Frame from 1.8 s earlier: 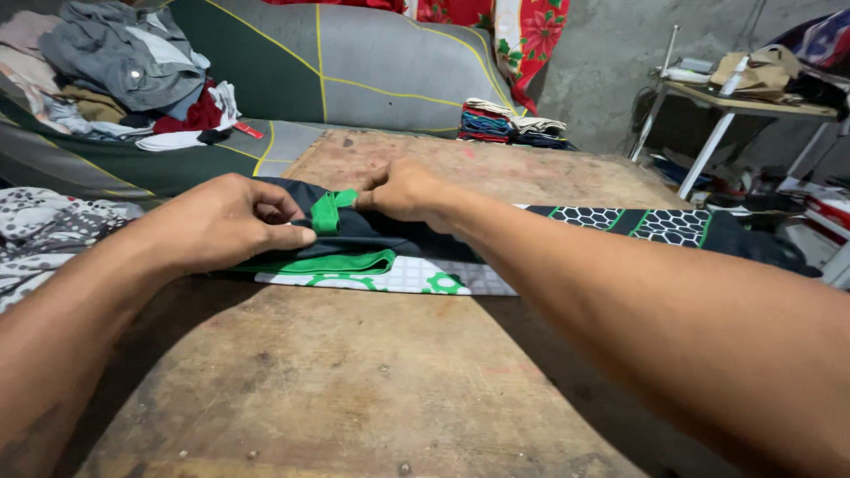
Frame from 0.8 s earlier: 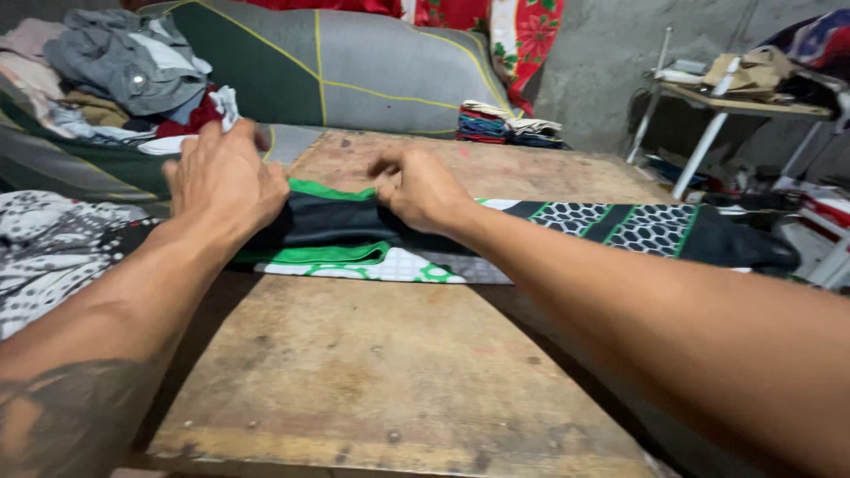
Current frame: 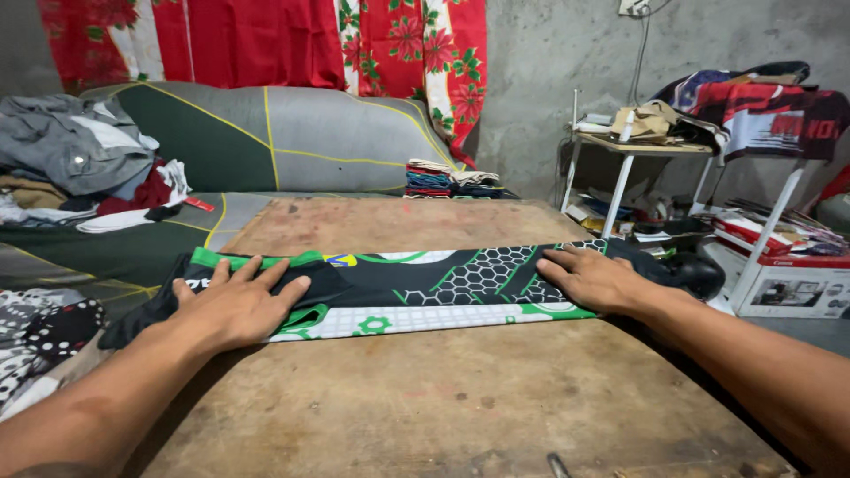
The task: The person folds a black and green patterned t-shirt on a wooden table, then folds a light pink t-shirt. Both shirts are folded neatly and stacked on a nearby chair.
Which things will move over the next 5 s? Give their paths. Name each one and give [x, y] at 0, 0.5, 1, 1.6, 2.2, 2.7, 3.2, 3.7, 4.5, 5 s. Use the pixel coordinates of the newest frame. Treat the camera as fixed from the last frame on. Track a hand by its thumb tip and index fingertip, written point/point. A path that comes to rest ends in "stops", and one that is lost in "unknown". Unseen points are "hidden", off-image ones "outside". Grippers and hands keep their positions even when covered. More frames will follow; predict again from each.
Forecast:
black and green patterned t-shirt: [418, 289] [418, 289] [418, 289] [418, 289] [467, 283] [421, 299] [426, 292] [314, 297] [303, 311] [290, 297]
left hand: [307, 282]/[285, 255] [299, 284]/[276, 257] [299, 262]/[288, 246] [290, 259]/[277, 251] [465, 223]/[457, 218] [458, 225]/[453, 225] [361, 218]/[391, 215] [214, 268]/[265, 277] [236, 269]/[239, 260] [413, 313]/[380, 262]
right hand: [542, 266]/[549, 253] [545, 270]/[550, 253] [562, 253]/[572, 239] [592, 251]/[604, 241] [630, 258]/[631, 276] [628, 170]/[620, 189] [402, 113]/[408, 135] [256, 173]/[259, 188] [405, 226]/[397, 226] [430, 247]/[433, 251]

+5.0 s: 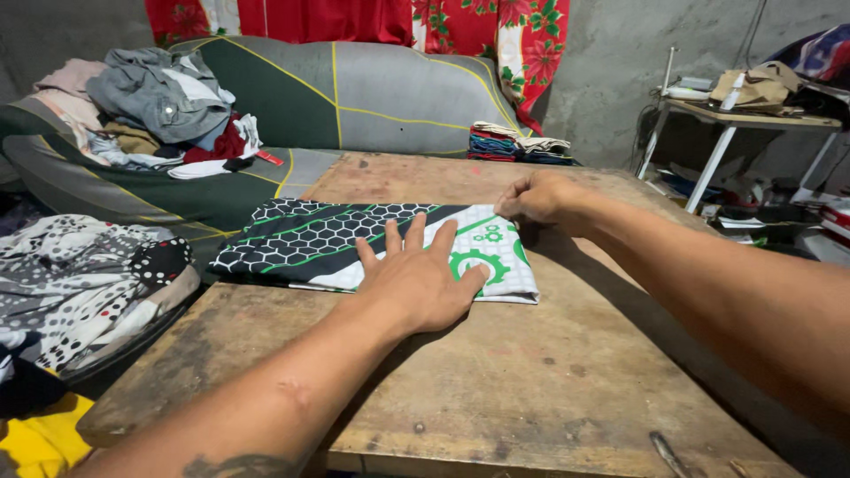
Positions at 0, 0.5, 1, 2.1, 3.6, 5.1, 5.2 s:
black and green patterned t-shirt: [361, 247] [356, 244] [356, 244] [384, 247] [434, 272] [395, 290] [389, 288]
left hand: [482, 274]/[449, 220] [426, 208]/[421, 210] [352, 230]/[339, 209] [287, 188]/[271, 202] [313, 189]/[309, 182] [289, 279]/[274, 285] [283, 284]/[264, 287]
right hand: [496, 210]/[498, 215] [427, 212]/[426, 211] [417, 234]/[421, 228] [480, 235]/[490, 221] [571, 202]/[567, 195] [339, 207]/[316, 193] [318, 224]/[297, 210]

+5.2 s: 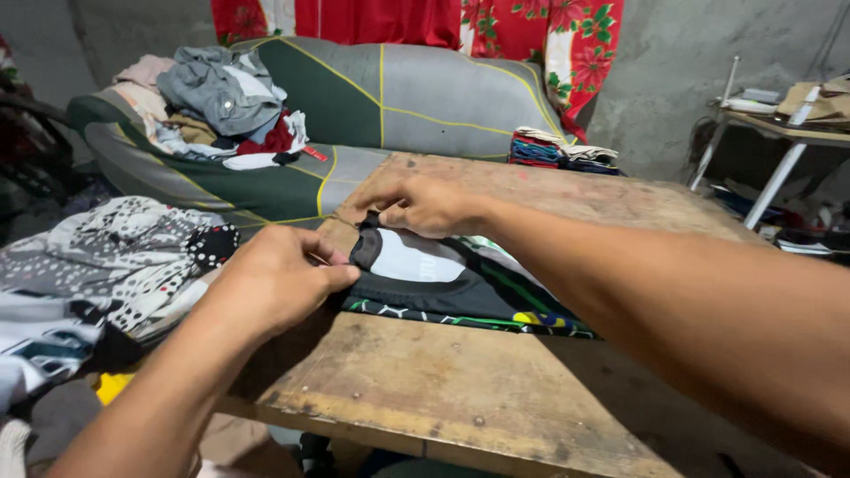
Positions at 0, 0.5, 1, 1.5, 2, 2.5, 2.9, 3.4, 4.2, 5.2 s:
black and green patterned t-shirt: [458, 284] [463, 281] [521, 278] [521, 278] [494, 278] [545, 278] [688, 280] outside outside outside
left hand: [361, 273]/[341, 274] [355, 286]/[317, 284] [435, 240]/[439, 221] [423, 220]/[409, 208] [399, 250]/[374, 243] [461, 225]/[444, 201] [584, 205]/[577, 202] [761, 223]/[757, 218] outside outside
right hand: [386, 219]/[367, 206] [383, 204]/[382, 198] [465, 186]/[455, 188] [593, 236]/[595, 229] [613, 262]/[630, 274] [687, 267]/[678, 269] outside/[836, 284] outside outside outside

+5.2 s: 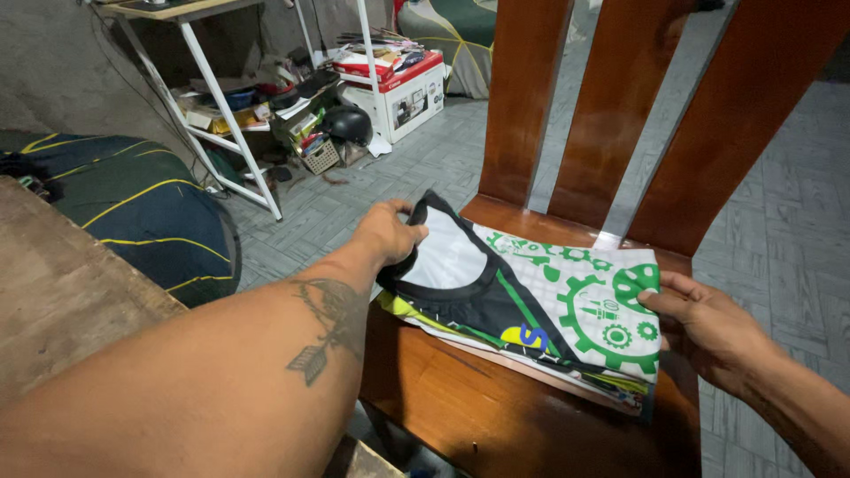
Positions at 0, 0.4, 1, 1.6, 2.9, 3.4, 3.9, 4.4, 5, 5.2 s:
black and green patterned t-shirt: [521, 295] [518, 306] [496, 294] [496, 294] hidden hidden hidden hidden hidden hidden
left hand: [426, 235]/[415, 219] [427, 234]/[418, 211] [462, 304]/[458, 234] [323, 170]/[320, 157] unknown
right hand: [644, 299]/[633, 288] [637, 288]/[649, 257] [519, 310]/[522, 264] [447, 274]/[458, 219] unknown

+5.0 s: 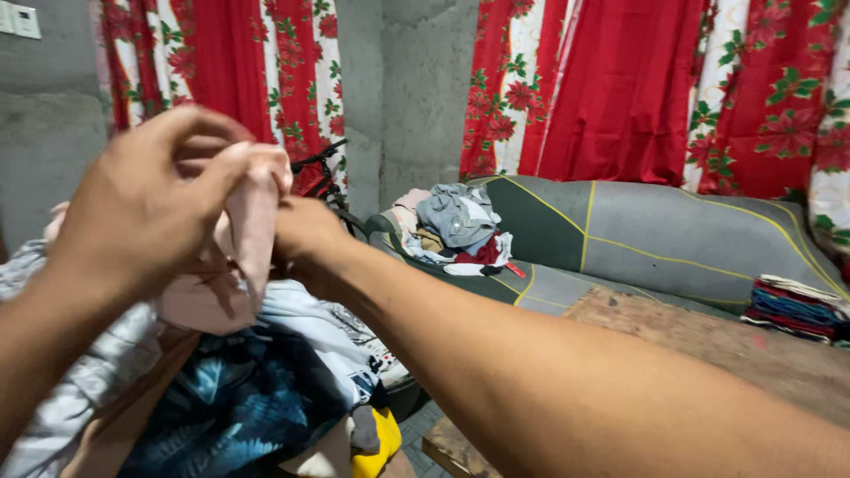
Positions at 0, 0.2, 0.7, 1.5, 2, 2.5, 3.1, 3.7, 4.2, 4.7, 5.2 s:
light pink t-shirt: [232, 252] [243, 236] [291, 333] [584, 269] [804, 344] [724, 428] [737, 470] [726, 460] [711, 367] [719, 420] [737, 406]
left hand: [232, 153]/[227, 148] [211, 224]/[183, 196] [157, 266]/[153, 261] [315, 240]/[305, 216] [752, 355]/[758, 289] [739, 324]/[719, 346] [679, 320]/[672, 308] [635, 335]/[621, 345] [652, 215]/[631, 232] [590, 308]/[577, 301] [589, 375]/[577, 376]
right hand: [240, 232]/[236, 226] [305, 175]/[286, 174] [355, 282]/[345, 306] [724, 161]/[693, 151] outside outside outside outside outside outside outside

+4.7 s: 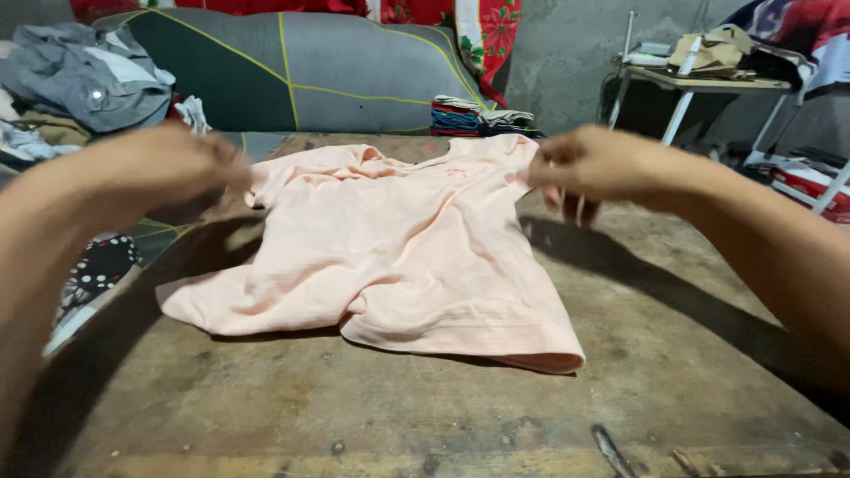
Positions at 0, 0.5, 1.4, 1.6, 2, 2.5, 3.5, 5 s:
light pink t-shirt: [392, 252] [394, 235] [456, 276] [486, 271] [439, 269] [418, 273] [462, 202] [491, 242]
left hand: [243, 178]/[235, 174] [237, 267]/[234, 272] [491, 148]/[490, 160] [553, 143]/[543, 155] [334, 157]/[329, 173] [270, 181]/[270, 200] [218, 66]/[226, 68] [385, 213]/[352, 244]
right hand: [522, 175]/[537, 192] [577, 271]/[554, 257] [688, 230]/[655, 243] [659, 243]/[621, 240] [575, 176]/[586, 192] [554, 148]/[543, 154] [686, 70]/[690, 48] [649, 101]/[632, 99]

